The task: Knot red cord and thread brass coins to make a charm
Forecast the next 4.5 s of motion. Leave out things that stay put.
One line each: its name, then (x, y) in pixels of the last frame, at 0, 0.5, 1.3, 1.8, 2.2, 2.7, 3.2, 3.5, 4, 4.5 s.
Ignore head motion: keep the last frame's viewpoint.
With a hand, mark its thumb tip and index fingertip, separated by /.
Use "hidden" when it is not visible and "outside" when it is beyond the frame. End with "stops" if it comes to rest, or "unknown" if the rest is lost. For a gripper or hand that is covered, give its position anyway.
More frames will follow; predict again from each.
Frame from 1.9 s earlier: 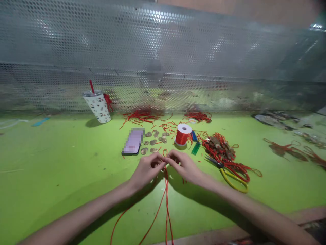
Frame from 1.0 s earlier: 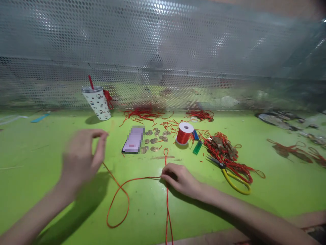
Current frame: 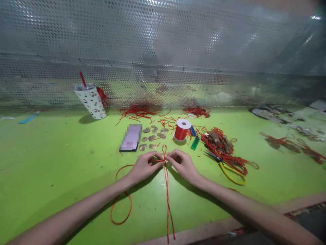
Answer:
left hand: (165, 161)/(163, 162) (158, 162)/(158, 163) (158, 168)/(160, 171) (162, 159)/(163, 164) (164, 167)/(170, 166) (163, 173)/(169, 172) (167, 159)/(166, 165) (167, 156)/(167, 162) stops
right hand: (165, 157)/(168, 161) (164, 168)/(169, 167) (170, 170)/(171, 175) (170, 170)/(170, 173) (172, 167)/(174, 169) (178, 159)/(180, 162) (185, 174)/(186, 175) (196, 168)/(196, 172) (192, 161)/(194, 162) (176, 162)/(178, 164)

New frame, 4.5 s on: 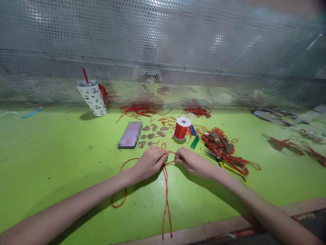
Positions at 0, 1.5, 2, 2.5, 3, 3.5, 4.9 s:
long red cord: (125, 189) (154, 166) (155, 169) (171, 165) (170, 165) (171, 168) (164, 168)
left hand: (168, 155)/(165, 163) (138, 160)/(134, 162) (139, 164)/(140, 164) (162, 170)/(166, 172) (162, 178)/(170, 179) (163, 171)/(165, 175) (158, 167)/(158, 169)
right hand: (175, 160)/(177, 163) (192, 162)/(197, 167) (200, 159)/(198, 158) (183, 153)/(179, 152) (171, 152)/(169, 153) (173, 157)/(170, 158) (174, 162)/(172, 160)

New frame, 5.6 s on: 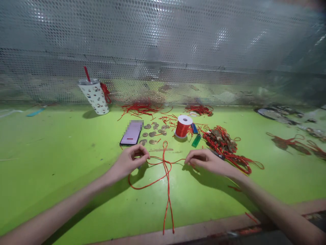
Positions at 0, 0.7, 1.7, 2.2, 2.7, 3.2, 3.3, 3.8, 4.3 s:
long red cord: (159, 169) (162, 168) (163, 170) (164, 169) (163, 170) (169, 161) (170, 157) (176, 157) (171, 156)
left hand: (151, 156)/(148, 158) (169, 145)/(166, 142) (169, 144)/(165, 144) (169, 144)/(166, 144) (173, 149)/(172, 148) (174, 177)/(174, 155) (175, 178)/(174, 154) (175, 179)/(174, 153) (176, 180)/(174, 151)
right hand: (190, 161)/(186, 164) (167, 147)/(166, 149) (164, 156)/(163, 160) (165, 154)/(163, 156) (166, 152)/(164, 156) (169, 146)/(169, 151) (173, 138)/(171, 142) (185, 147)/(190, 151) (178, 145)/(173, 149)

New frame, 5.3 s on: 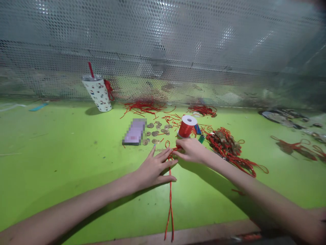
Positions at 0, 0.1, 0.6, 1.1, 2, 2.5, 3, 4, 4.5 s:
long red cord: (174, 151) (174, 151) (174, 151) (173, 149) (172, 152) (170, 149) (172, 157) (177, 182) (175, 179)
left hand: (176, 182)/(178, 162) (176, 182)/(178, 162) (176, 182)/(177, 164) (176, 183)/(177, 163) (176, 183)/(175, 168) (176, 183)/(178, 164) (175, 183)/(177, 162) (164, 159)/(162, 159) (164, 155)/(164, 158)
right hand: (174, 151)/(180, 150) (173, 149)/(179, 149) (174, 149)/(182, 149) (172, 143)/(181, 144) (168, 150)/(179, 152) (165, 141)/(176, 139) (174, 157)/(175, 157) (172, 161)/(174, 161) (172, 157)/(172, 160)

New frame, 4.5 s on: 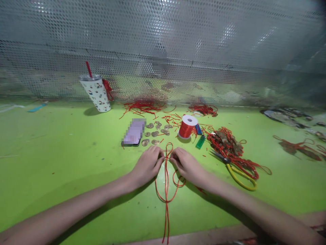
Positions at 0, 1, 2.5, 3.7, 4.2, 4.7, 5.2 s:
folded red cord with a top loop: (167, 189) (168, 178) (167, 185) stops
left hand: (164, 156)/(164, 159) (173, 153)/(168, 142) (171, 151)/(171, 141) (170, 152)/(168, 150) (173, 154)/(170, 153) (174, 153)/(169, 153) (172, 149)/(168, 154)
right hand: (172, 158)/(172, 161) (167, 158)/(168, 162) (170, 153)/(169, 158) (173, 148)/(172, 153) (172, 151)/(172, 157) (174, 149)/(175, 157) (175, 149)/(175, 157)

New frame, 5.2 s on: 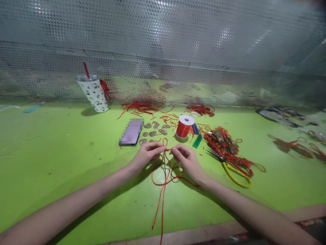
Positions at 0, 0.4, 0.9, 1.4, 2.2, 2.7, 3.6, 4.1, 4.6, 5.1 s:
folded red cord with a top loop: (165, 182) (165, 182) (166, 185) (166, 183) (156, 170) (163, 173) (174, 165) (175, 167) (172, 172) (170, 173)
long red cord: (172, 176) (172, 178) (172, 180) (173, 178) (163, 171) (155, 182) (159, 169) (177, 176) (171, 188) (165, 184)
left hand: (168, 148)/(165, 153) (168, 149)/(166, 154) (169, 153)/(166, 155) (168, 147)/(166, 149) (162, 139)/(158, 144) (168, 145)/(163, 147) (164, 140)/(162, 145) (182, 195)/(178, 200) (170, 147)/(167, 150) (169, 145)/(164, 151)
right hand: (171, 148)/(172, 156) (168, 150)/(167, 155) (167, 158)/(165, 159) (170, 150)/(171, 155) (155, 212)/(159, 208) (163, 153)/(163, 148) (172, 141)/(173, 150) (174, 139)/(176, 146) (169, 145)/(169, 151) (167, 148)/(167, 155)

